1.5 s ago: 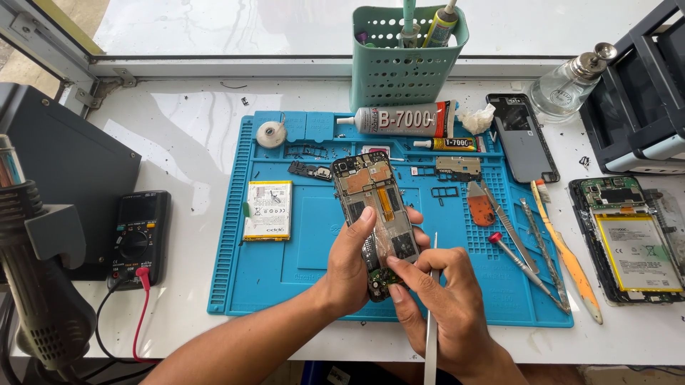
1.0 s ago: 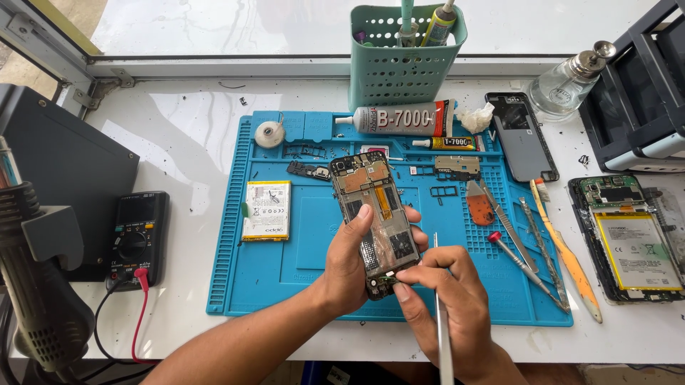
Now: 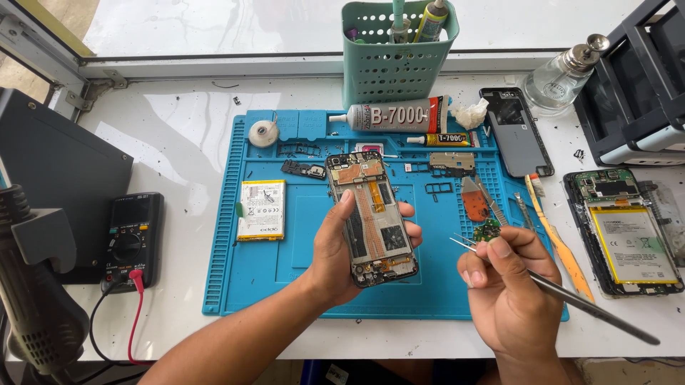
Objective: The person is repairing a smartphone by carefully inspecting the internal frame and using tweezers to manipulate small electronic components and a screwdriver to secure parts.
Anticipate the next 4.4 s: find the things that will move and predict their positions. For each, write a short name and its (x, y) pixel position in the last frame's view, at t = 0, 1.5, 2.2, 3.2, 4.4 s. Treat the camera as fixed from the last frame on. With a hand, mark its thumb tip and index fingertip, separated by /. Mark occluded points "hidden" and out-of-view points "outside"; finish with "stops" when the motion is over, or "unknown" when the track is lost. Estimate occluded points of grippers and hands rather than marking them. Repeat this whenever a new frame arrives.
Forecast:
opened smartphone frame: (371, 218) (377, 223) (387, 232) (376, 218) (366, 207)
small green circuit board: (487, 231) (465, 238) (466, 240) hidden (460, 206)
metal tweezers: (554, 289) (529, 269) (533, 268) (534, 283) (672, 305)
left hand: (346, 192)/(401, 199) (361, 207)/(409, 207) (378, 218)/(436, 232) (372, 209)/(416, 212) (357, 192)/(390, 180)
right hand: (498, 244)/(500, 235) (479, 250)/(477, 244) (479, 253)/(480, 248) (517, 222)/(521, 214) (631, 229)/(659, 229)

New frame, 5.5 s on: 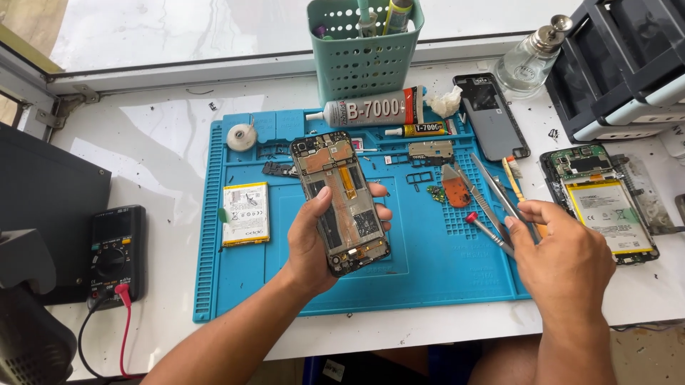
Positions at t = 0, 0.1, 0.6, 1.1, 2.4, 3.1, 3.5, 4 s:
opened smartphone frame: (340, 203) (341, 204) (348, 206) (356, 209) (364, 214) (367, 216) (364, 209) (374, 211)
left hand: (327, 188)/(372, 180) (327, 190)/(372, 180) (335, 193)/(378, 182) (357, 209)/(389, 189) (376, 251)/(397, 199) (379, 255)/(405, 207) (381, 247)/(399, 199) (381, 257)/(406, 202)
right hand: (514, 221)/(525, 212) (515, 223)/(522, 212) (485, 218)/(496, 212) (405, 306)/(396, 265) (378, 309)/(383, 258) (377, 298)/(384, 259) (378, 297)/(380, 254) (382, 287)/(383, 250)

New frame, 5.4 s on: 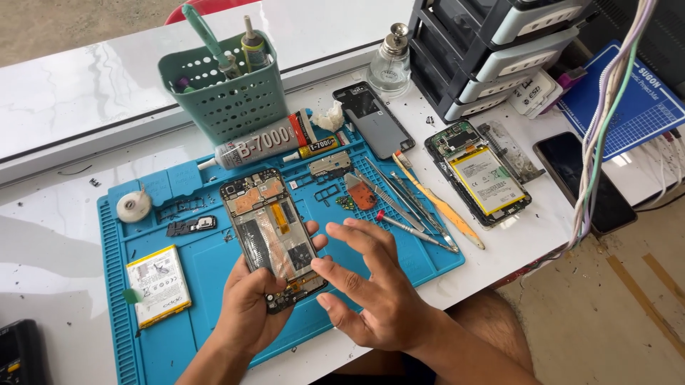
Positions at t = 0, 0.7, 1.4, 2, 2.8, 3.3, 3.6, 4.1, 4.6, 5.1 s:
black smartphone with intact screen: (583, 183) (583, 183) (583, 183) (583, 169) (585, 148) (581, 149) (580, 150) (579, 149) (578, 150) (571, 158)
right hand: (325, 298)/(316, 266) (630, 224)/(673, 209) (598, 231)/(644, 201) (603, 219)/(641, 200) (596, 196)/(633, 185) (595, 197)/(627, 182) (598, 197)/(627, 182) (596, 196)/(626, 185) (594, 196)/(625, 179) (593, 205)/(629, 190)

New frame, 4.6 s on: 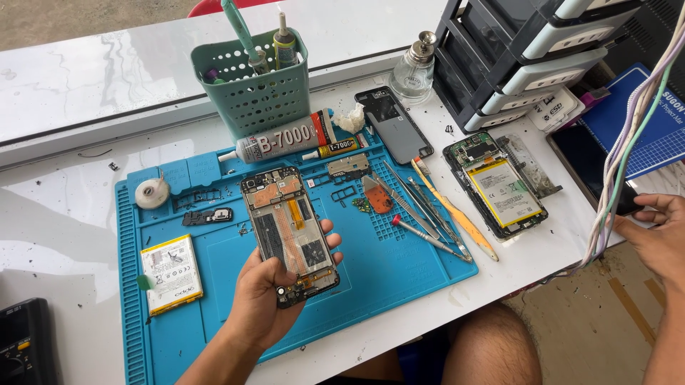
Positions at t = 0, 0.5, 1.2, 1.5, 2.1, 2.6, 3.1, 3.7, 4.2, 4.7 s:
opened smartphone frame: (290, 235) (289, 236) (289, 235) (289, 235) (290, 236) (289, 235) (273, 227) (262, 223) (267, 225) (269, 226)
left hand: (293, 274)/(307, 209) (293, 275)/(308, 210) (293, 273)/(307, 210) (292, 274)/(309, 211) (292, 276)/(310, 212) (292, 273)/(306, 211) (285, 265)/(292, 204) (270, 263)/(283, 198) (279, 269)/(288, 205) (277, 265)/(288, 200)
right hand: (607, 215)/(639, 201) (605, 225)/(643, 212) (600, 219)/(640, 207) (603, 225)/(638, 216) (604, 222)/(633, 207) (644, 210)/(663, 195) (448, 151)/(451, 146) (426, 211)/(426, 211) (425, 215)/(427, 206) (422, 211)/(430, 219)

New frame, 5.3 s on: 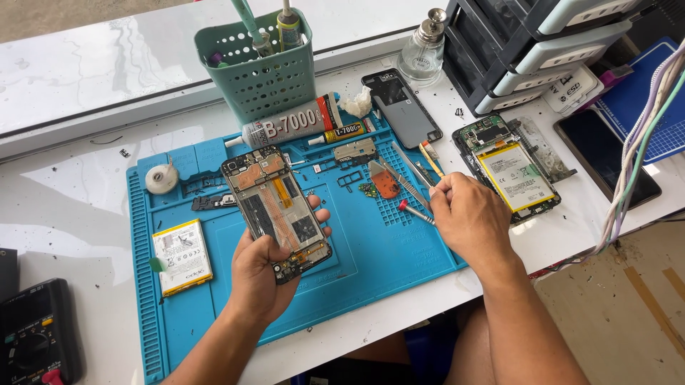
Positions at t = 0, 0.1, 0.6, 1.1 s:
metal tweezers: (431, 187) (432, 186) (420, 173) (392, 179)
left hand: (285, 251)/(294, 187) (285, 251)/(294, 186) (286, 250)/(295, 188) (291, 237)/(286, 175)
right hand: (437, 190)/(441, 199) (438, 189)/(441, 197) (428, 187)/(428, 200) (402, 198)/(400, 197)

